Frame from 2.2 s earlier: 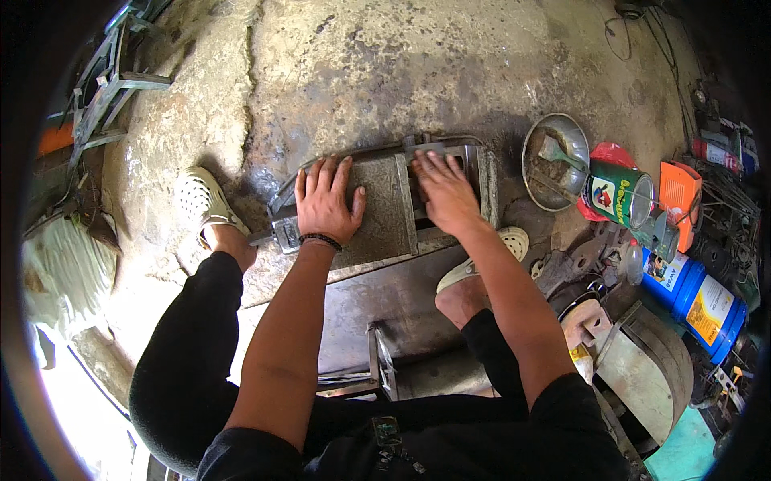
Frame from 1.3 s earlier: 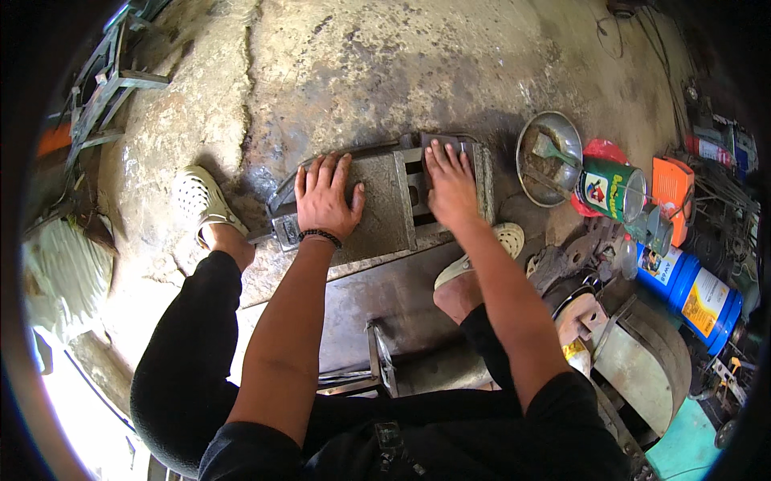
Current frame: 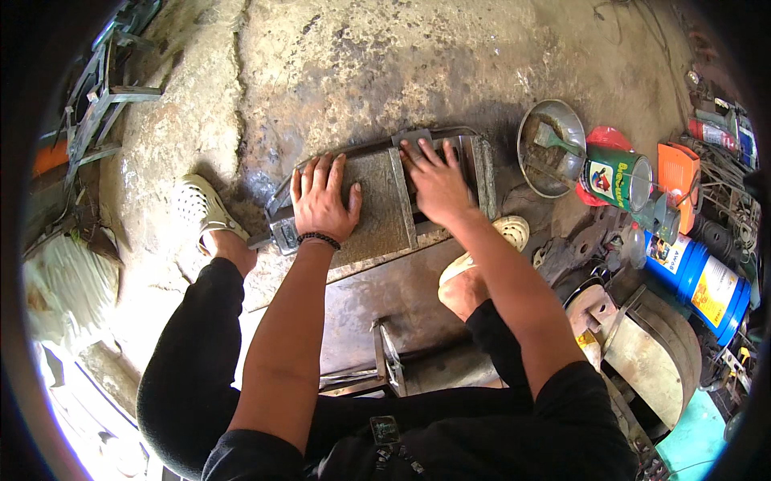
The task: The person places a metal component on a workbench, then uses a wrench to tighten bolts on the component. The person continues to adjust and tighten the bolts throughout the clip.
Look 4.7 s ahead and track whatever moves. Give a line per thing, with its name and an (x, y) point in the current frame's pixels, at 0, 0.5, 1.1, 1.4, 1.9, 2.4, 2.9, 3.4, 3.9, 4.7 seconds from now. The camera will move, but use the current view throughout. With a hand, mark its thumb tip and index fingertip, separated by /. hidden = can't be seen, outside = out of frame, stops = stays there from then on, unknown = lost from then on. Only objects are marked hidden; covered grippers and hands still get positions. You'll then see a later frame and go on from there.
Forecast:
dark abrasive pad: (412, 139) (414, 137) (434, 134) (435, 136) (416, 142) (424, 140) (413, 145) (430, 216) (435, 220) (431, 236)
right hand: (427, 183)/(407, 148) (422, 179)/(403, 151) (424, 180)/(431, 143) (427, 171)/(437, 140) (419, 186)/(412, 151) (421, 182)/(418, 147) (420, 182)/(413, 149) (430, 244)/(424, 213) (427, 261)/(426, 225) (435, 262)/(435, 231)

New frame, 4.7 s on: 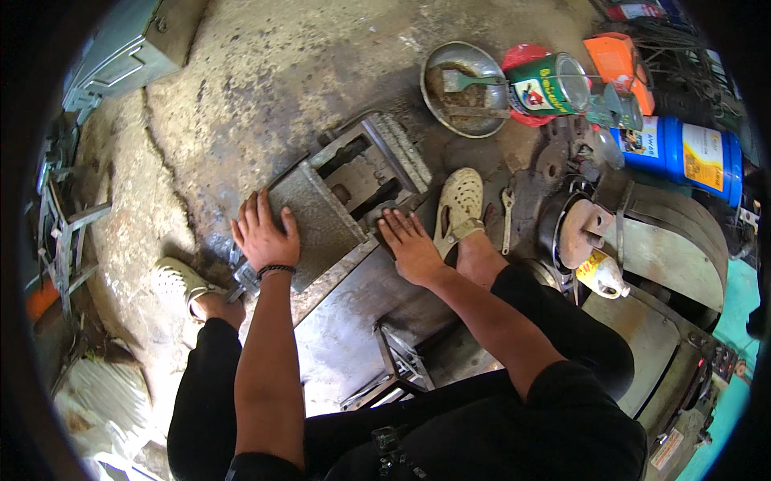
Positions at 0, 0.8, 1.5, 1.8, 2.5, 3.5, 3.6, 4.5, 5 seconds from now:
dark abrasive pad: (387, 224) (384, 207) (402, 206) hidden hidden hidden hidden hidden hidden
dirty reddish-grey rag: hidden hidden hidden hidden (475, 266) (488, 233) (491, 231) (306, 150) (323, 150)
right hand: (402, 246)/(389, 217) (393, 234)/(384, 207) (431, 234)/(412, 204) (529, 188)/(518, 163) (480, 276)/(484, 261) (494, 236)/(497, 220) (492, 238)/(494, 221) (323, 158)/(307, 142) (346, 167)/(317, 154)

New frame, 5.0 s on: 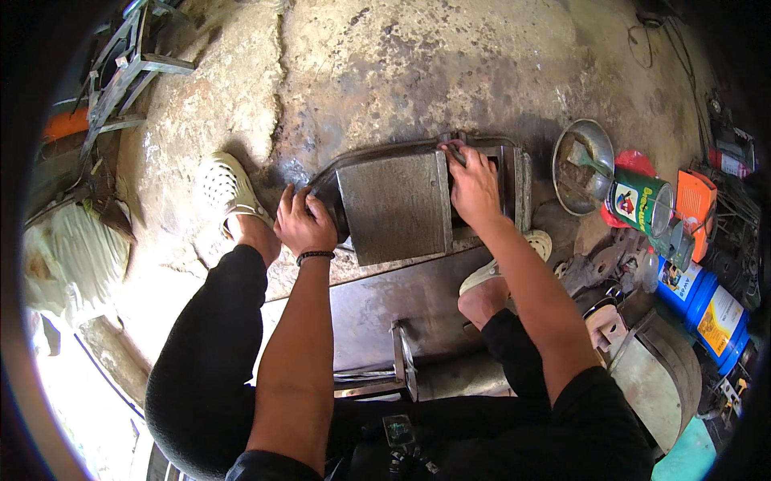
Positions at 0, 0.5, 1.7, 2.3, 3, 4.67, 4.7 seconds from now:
dirty reddish-grey rag: (452, 148) (460, 153) (485, 207) (474, 209) (488, 261) (467, 264) (467, 251)
right hand: (462, 175)/(445, 148) (477, 180)/(466, 157) (487, 176)/(494, 147) (484, 205)/(504, 172) (479, 268)/(495, 234) (471, 256)/(462, 218) (470, 249)/(465, 209)

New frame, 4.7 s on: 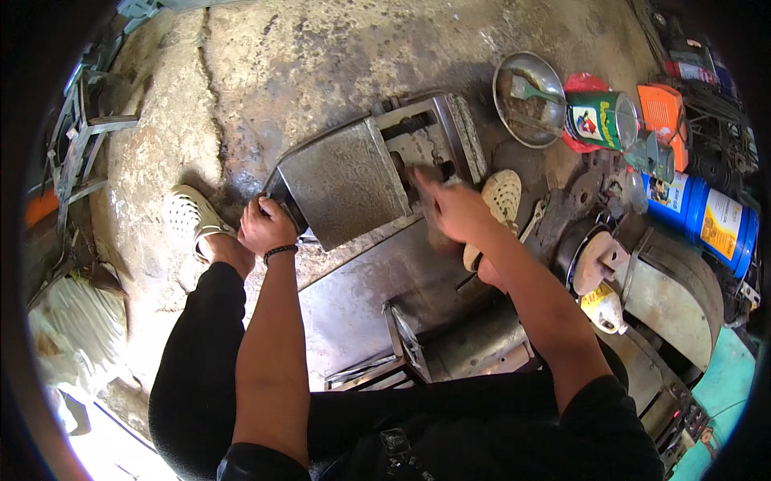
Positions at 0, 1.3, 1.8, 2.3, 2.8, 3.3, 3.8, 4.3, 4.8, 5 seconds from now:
dirty reddish-grey rag: (431, 207) (432, 158) (418, 189) (428, 217) (441, 239) (385, 266) stops
steel adjustable wrench: (534, 220) (534, 220) (534, 220) (534, 220) (534, 220) (534, 220) (521, 218) (524, 221) (561, 178) (435, 189)
left hand: (264, 197)/(262, 193) (261, 199)/(258, 197) (258, 196)/(255, 194) (258, 195)/(255, 194) (260, 193)/(258, 193) (238, 185)/(240, 191) (240, 207)/(235, 220) (248, 222)/(247, 231) (257, 215)/(252, 204) (280, 210)/(259, 164)
right hand: (432, 203)/(416, 165) (437, 186)/(421, 150) (422, 194)/(411, 185) (431, 234)/(420, 200) (445, 257)/(431, 230) (519, 187)/(516, 190) (517, 216)/(519, 229) (518, 223)/(528, 229) (547, 184)/(547, 185) (441, 208)/(443, 201)

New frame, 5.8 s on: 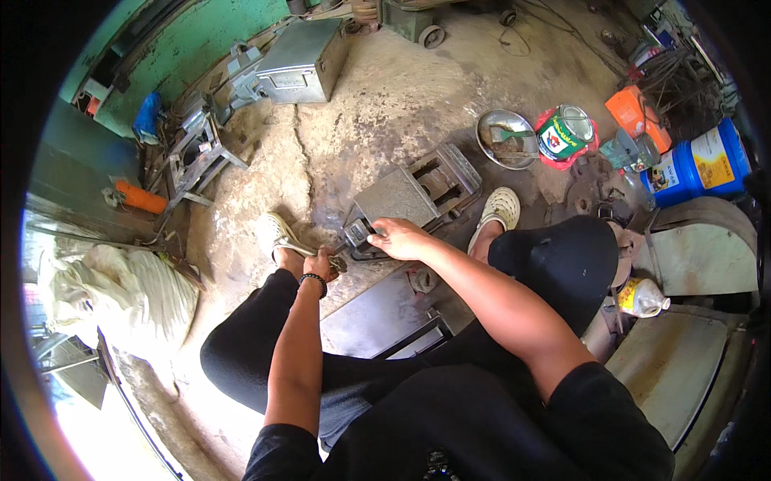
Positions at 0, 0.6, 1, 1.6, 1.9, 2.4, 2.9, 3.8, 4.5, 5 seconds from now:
steel adjustable wrench: (341, 249) (327, 286) (351, 290) (351, 286) (353, 292) (352, 283) (345, 266) (369, 266) (389, 252) (391, 268)
left hand: (324, 245)/(334, 254) (334, 271)/(347, 270) (346, 283)/(334, 275) (344, 266)/(341, 279) (338, 261)/(353, 272) (337, 256)/(355, 269) (346, 272)/(345, 270) (326, 244)/(337, 266) (332, 246)/(342, 263) (334, 250)/(340, 262)
right hand: (368, 241)/(376, 228) (347, 266)/(352, 274) (358, 275)/(364, 277) (355, 268)/(361, 280) (352, 294)/(364, 293) (341, 290)/(349, 299) (335, 268)/(338, 273) (370, 269)/(392, 277) (398, 261)/(416, 269) (399, 274)/(415, 277)

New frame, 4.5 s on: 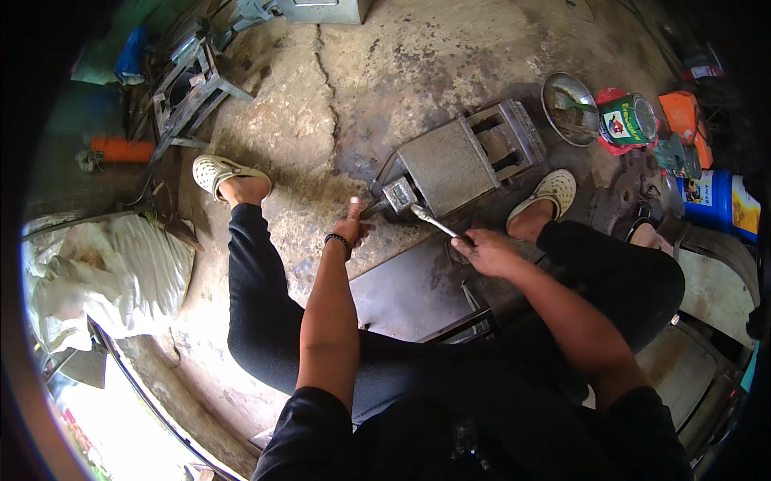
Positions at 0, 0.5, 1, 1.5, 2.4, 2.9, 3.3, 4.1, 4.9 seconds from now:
steel adjustable wrench: (441, 226) (438, 242) (488, 229) (617, 133) (519, 197) (387, 202) (367, 192) (399, 235) (393, 219)
left hand: (358, 200)/(368, 218) (361, 205)/(366, 216) (368, 205)/(371, 218) (377, 208)/(376, 218) (354, 206)/(345, 199) (308, 199)/(301, 187) (315, 193)/(305, 183) (315, 205)/(307, 192) (299, 194)/(292, 180)
right hand: (452, 240)/(467, 248) (448, 254)/(461, 253) (514, 248)/(516, 253) (632, 152)/(625, 171) (529, 212)/(528, 227) (393, 198)/(395, 203) (364, 185)/(371, 184) (403, 255)/(407, 252) (408, 225)/(407, 223)

